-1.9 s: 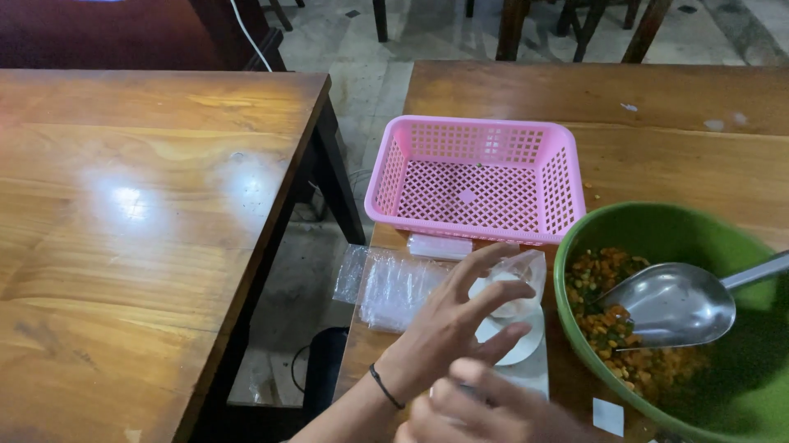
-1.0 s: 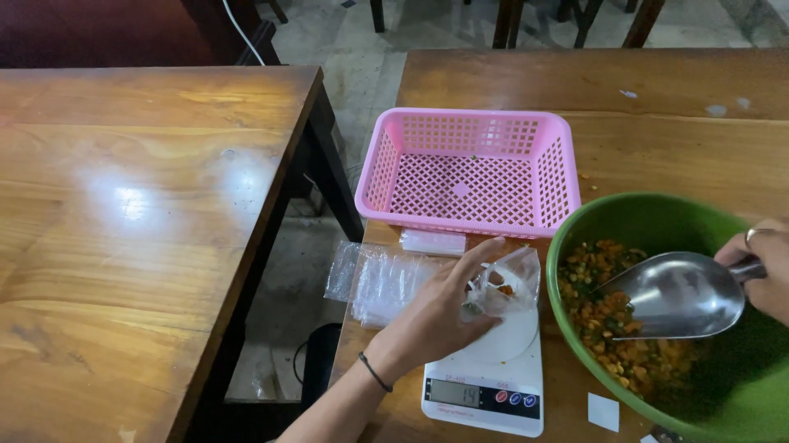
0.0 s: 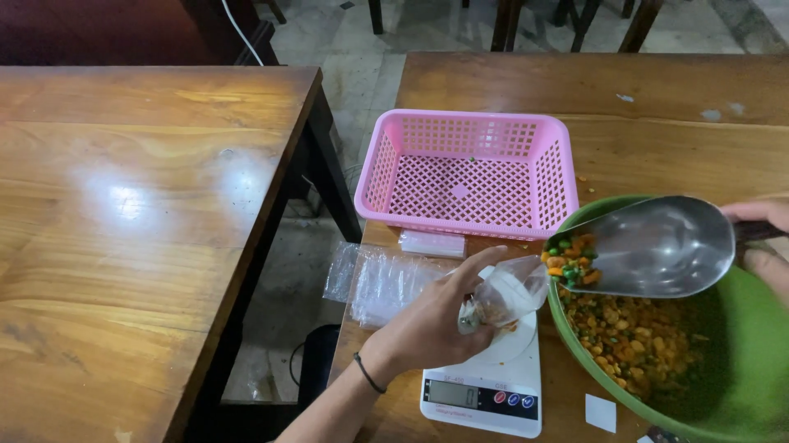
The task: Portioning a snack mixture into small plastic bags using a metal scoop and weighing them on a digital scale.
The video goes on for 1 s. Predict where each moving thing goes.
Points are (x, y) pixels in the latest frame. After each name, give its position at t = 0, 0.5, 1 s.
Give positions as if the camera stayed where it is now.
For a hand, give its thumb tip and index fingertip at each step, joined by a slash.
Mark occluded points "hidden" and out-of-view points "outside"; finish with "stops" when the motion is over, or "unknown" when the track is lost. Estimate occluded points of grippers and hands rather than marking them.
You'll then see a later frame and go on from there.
metal scoop: (660, 247) (635, 248) (610, 241)
left hand: (494, 333)/(510, 248) (491, 332)/(513, 252) (499, 330)/(506, 265)
right hand: (730, 253)/(722, 213) (714, 247)/(696, 212) (702, 238)/(668, 210)

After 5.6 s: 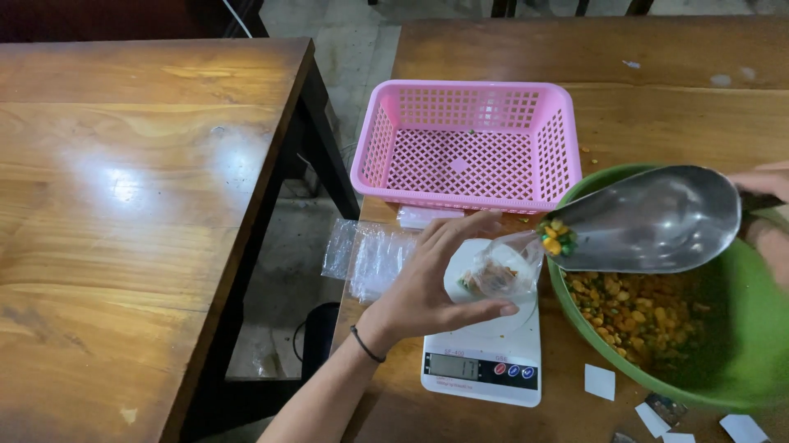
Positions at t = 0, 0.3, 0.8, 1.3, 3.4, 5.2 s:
metal scoop: (660, 221) (643, 210) (627, 208) (630, 207) (676, 214) (701, 264)
small clear plastic bag with snack mix: (502, 271) (497, 267) (487, 271) (484, 270) (497, 266) (498, 265)
left hand: (508, 315)/(498, 213) (505, 303)/(500, 218) (506, 297)/(501, 227) (502, 297)/(499, 228) (506, 303)/(503, 226) (505, 324)/(498, 220)
right hand: (732, 221)/(713, 184) (723, 204)/(704, 175) (714, 183)/(694, 163) (712, 185)/(694, 166) (751, 213)/(743, 180) (753, 259)/(747, 268)

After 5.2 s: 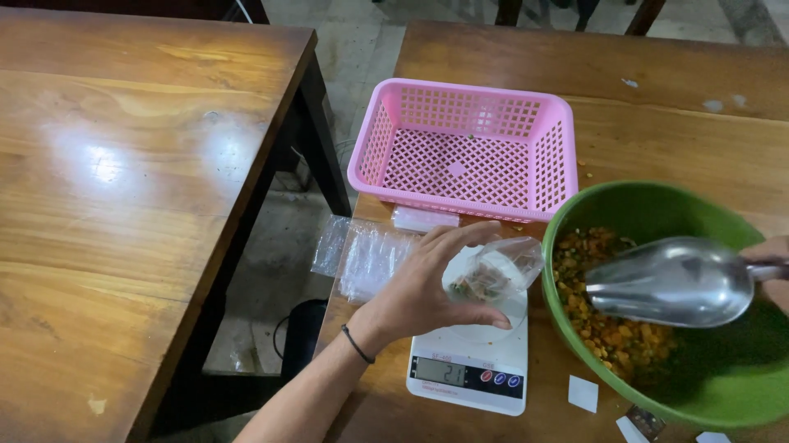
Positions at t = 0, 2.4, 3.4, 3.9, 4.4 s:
metal scoop: (684, 283) (652, 241) (626, 225) (651, 247) (666, 260)
left hand: (499, 333)/(498, 228) (507, 317)/(505, 226) (505, 301)/(506, 229) (504, 306)/(500, 219) (486, 282)/(488, 216)
right hand: (734, 281)/(727, 290) (728, 256)/(721, 218) (708, 227)/(695, 197) unknown

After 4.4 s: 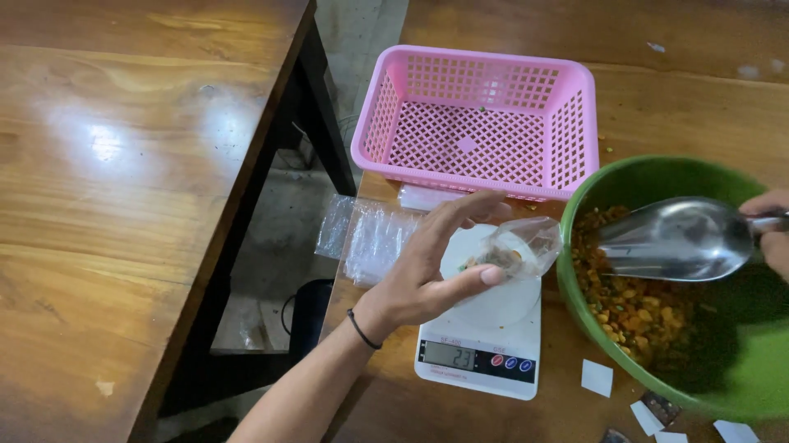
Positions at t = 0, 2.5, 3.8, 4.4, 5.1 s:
metal scoop: (684, 240) (697, 259) (685, 258) (692, 221) (649, 204)
left hand: (497, 271)/(500, 197) (515, 287)/(514, 210) (489, 247)/(502, 203) (518, 291)/(514, 205) (517, 287)/(517, 218)
right hand: (769, 238)/(746, 215) (747, 254)/(749, 265) (757, 253)/(730, 239) (768, 216)/(765, 179) (746, 189)/(739, 165)

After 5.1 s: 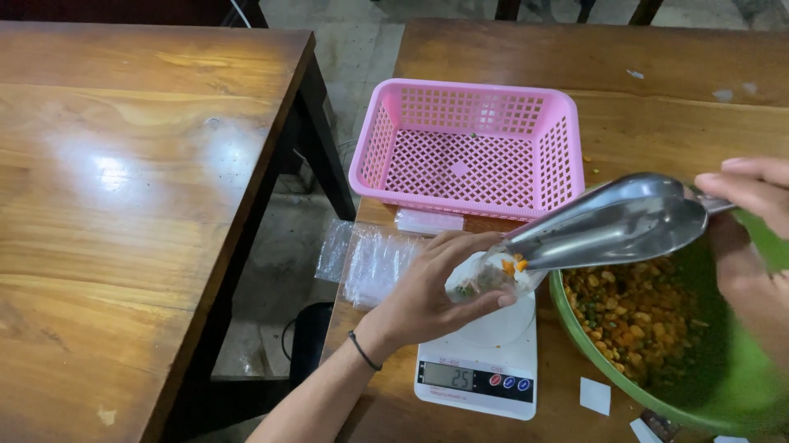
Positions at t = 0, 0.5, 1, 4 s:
metal scoop: (629, 223) (653, 260) (669, 285) (672, 227)
left hand: (506, 305)/(504, 239) (510, 307)/(507, 233) (507, 312)/(503, 238) (504, 304)/(494, 221)

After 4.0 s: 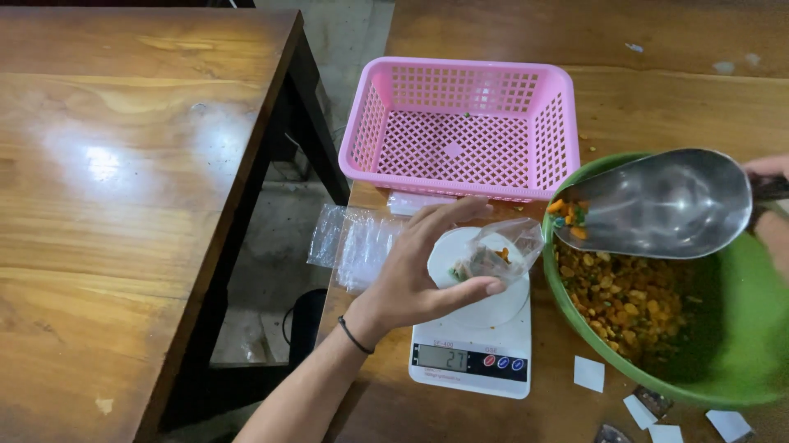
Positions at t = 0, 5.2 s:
metal scoop: (671, 206) (677, 223)
right hand: (742, 198)/(740, 177) (772, 216)/(749, 193)

